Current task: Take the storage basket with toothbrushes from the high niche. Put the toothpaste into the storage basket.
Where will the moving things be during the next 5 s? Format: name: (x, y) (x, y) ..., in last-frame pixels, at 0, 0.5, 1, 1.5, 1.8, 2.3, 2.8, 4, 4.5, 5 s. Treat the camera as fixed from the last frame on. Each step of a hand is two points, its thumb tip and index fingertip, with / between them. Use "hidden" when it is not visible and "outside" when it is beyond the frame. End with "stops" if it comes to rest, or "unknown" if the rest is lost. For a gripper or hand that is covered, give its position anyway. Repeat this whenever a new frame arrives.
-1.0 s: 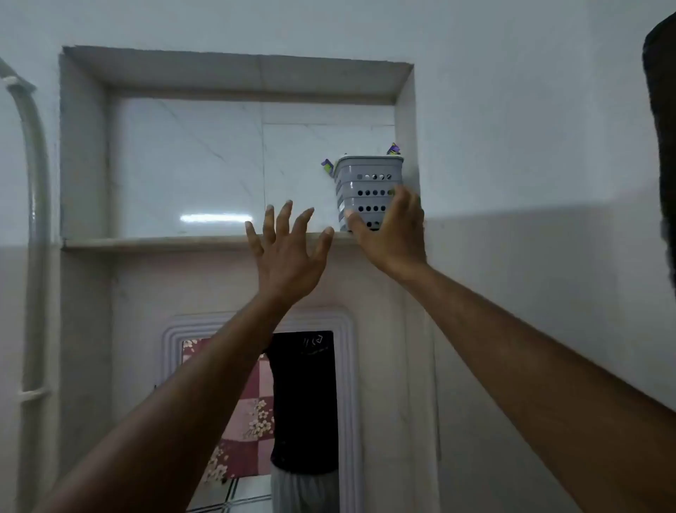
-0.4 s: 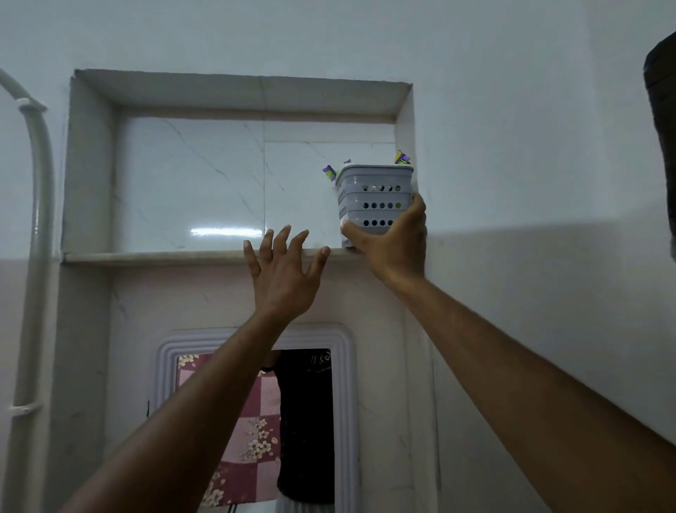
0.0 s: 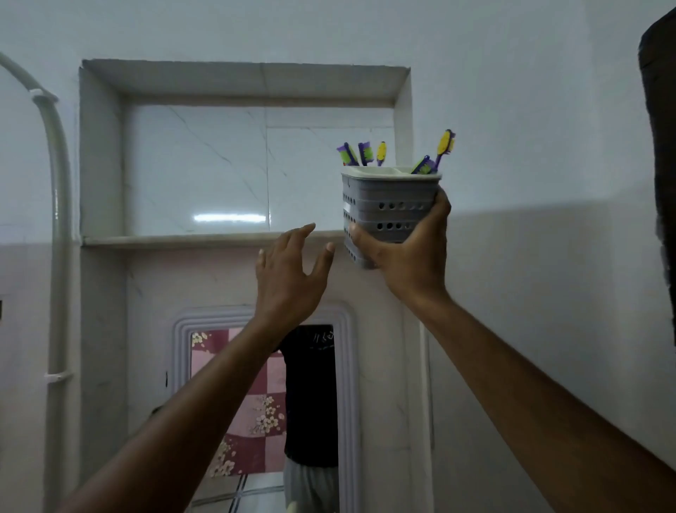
gray toothbrush storage basket: (389, 215) (384, 419) outside outside outside outside outside outside outside outside
left hand: (328, 244)/(310, 222) (323, 424)/(309, 394) outside outside outside outside outside outside outside outside
right hand: (352, 226)/(428, 185) (352, 439)/(419, 391) outside outside outside outside outside outside outside outside

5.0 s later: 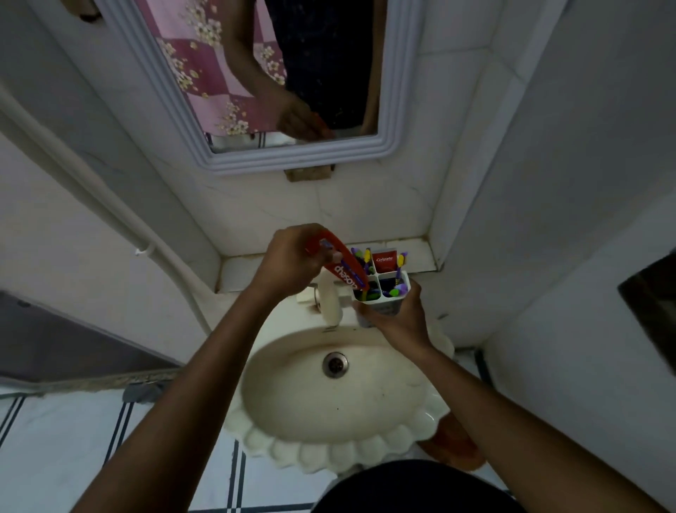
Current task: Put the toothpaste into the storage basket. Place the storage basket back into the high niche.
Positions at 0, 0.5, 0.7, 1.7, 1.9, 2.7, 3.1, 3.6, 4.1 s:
gray toothbrush storage basket: (381, 292) (384, 292) (384, 293) (414, 244) (462, 161) hidden hidden hidden hidden
red and purple Colgate toothpaste tube: (384, 264) (387, 264) (388, 265) (425, 195) (480, 79) hidden hidden hidden hidden
red Closeup toothpaste tube: (340, 262) (365, 282) (367, 285) (397, 208) (442, 89) hidden hidden hidden hidden
left hand: (336, 251)/(334, 245) (358, 265)/(364, 263) (361, 269)/(364, 266) (344, 226)/(333, 207) (359, 148)/(338, 121) unknown
right hand: (355, 306)/(397, 275) (358, 306)/(397, 277) (357, 307)/(398, 277) (382, 239)/(443, 201) (421, 140)/(507, 94) unknown

